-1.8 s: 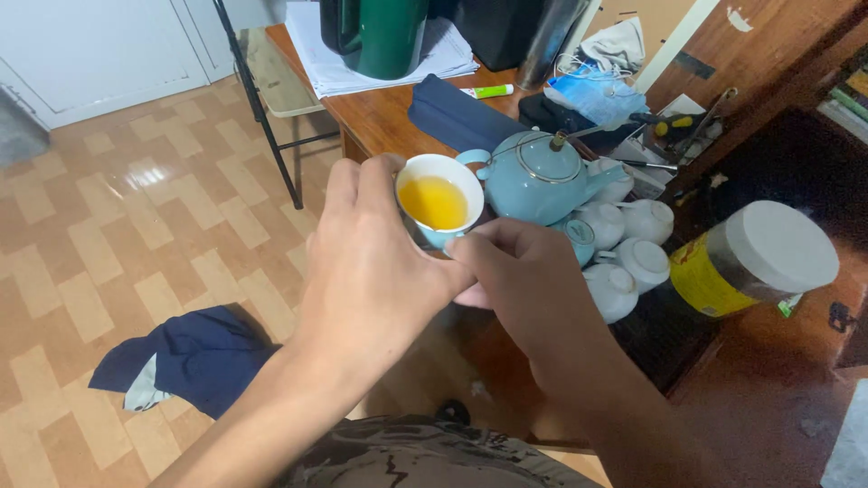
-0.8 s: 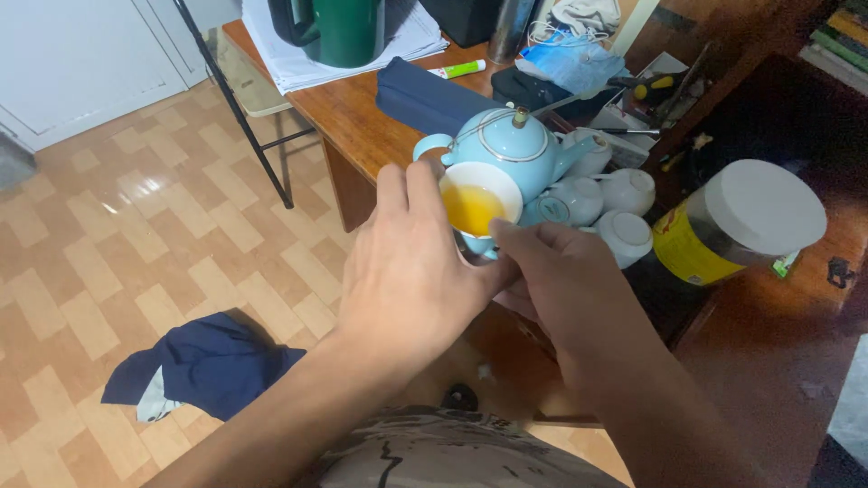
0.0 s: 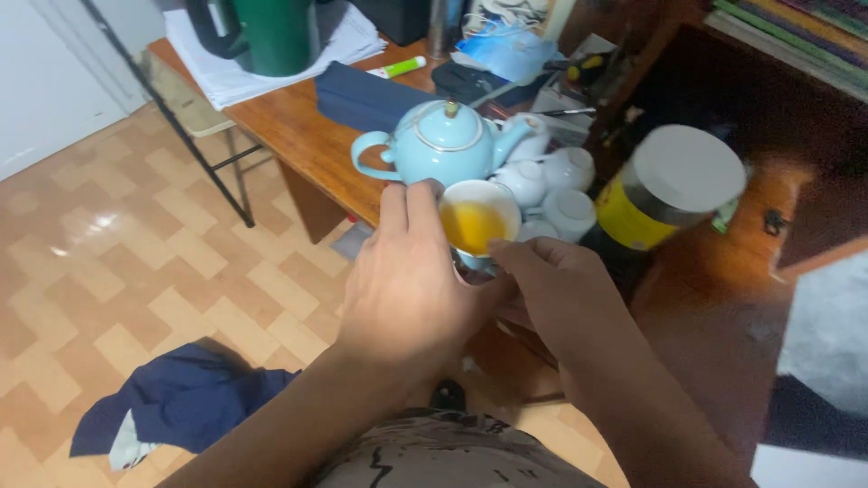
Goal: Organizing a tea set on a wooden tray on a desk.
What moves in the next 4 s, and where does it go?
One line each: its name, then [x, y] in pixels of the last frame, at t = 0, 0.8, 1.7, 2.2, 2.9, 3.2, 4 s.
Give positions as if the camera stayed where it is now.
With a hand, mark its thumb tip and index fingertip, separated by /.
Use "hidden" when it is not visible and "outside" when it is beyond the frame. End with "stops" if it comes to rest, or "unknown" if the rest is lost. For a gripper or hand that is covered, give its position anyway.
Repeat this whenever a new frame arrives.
light blue teacup: [479, 224] [578, 229] [507, 131] [480, 96] [472, 93] [473, 85] [465, 82]
light blue teapot lid: [449, 126] [464, 130] [403, 89] [401, 83] [409, 94] [409, 97] [401, 99]
left hand: [510, 279]/[435, 192] [474, 135]/[458, 96] [379, 61]/[387, 75] [377, 58]/[391, 72] [386, 67]/[399, 77] [386, 69]/[398, 78] [373, 73]/[384, 78]
right hand: [502, 238]/[493, 270] [607, 235]/[583, 252] [530, 124]/[523, 160] [487, 95]/[516, 132] [465, 104]/[510, 127] [466, 110]/[503, 120] [463, 114]/[497, 105]

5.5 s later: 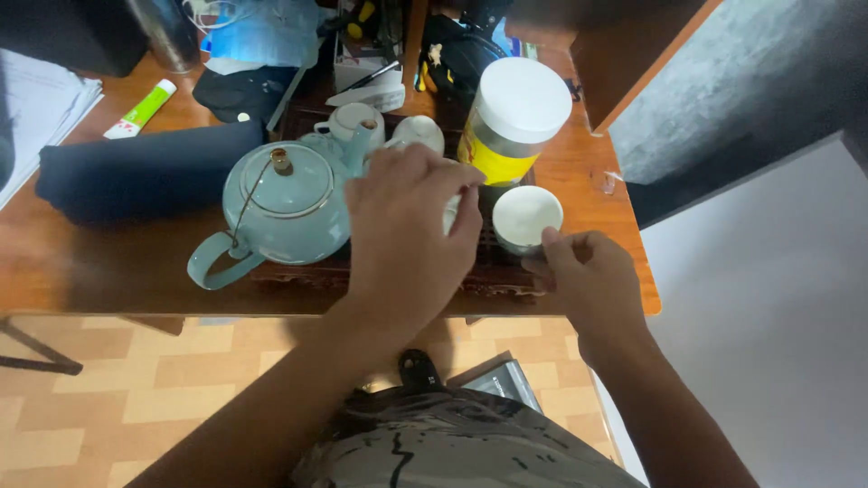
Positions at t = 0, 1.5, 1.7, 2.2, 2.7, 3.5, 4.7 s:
light blue teacup: [526, 221] [516, 244] [517, 234] [500, 240] [519, 229] [522, 220] [501, 226]
white teacup: [452, 214] hidden [466, 245] [454, 238] [461, 238] [474, 239] [446, 239]
left hand: [468, 200]/[474, 185] [499, 268]/[505, 217] [480, 255]/[467, 201] [465, 268]/[451, 207] [507, 246]/[488, 219] [467, 266]/[467, 225] [149, 200]/[176, 190]
right hand: [546, 234]/[553, 259] [535, 222]/[538, 224] [555, 233]/[546, 232] [533, 265]/[546, 255] [517, 258]/[531, 270] [518, 236]/[535, 188] [541, 251]/[562, 210]

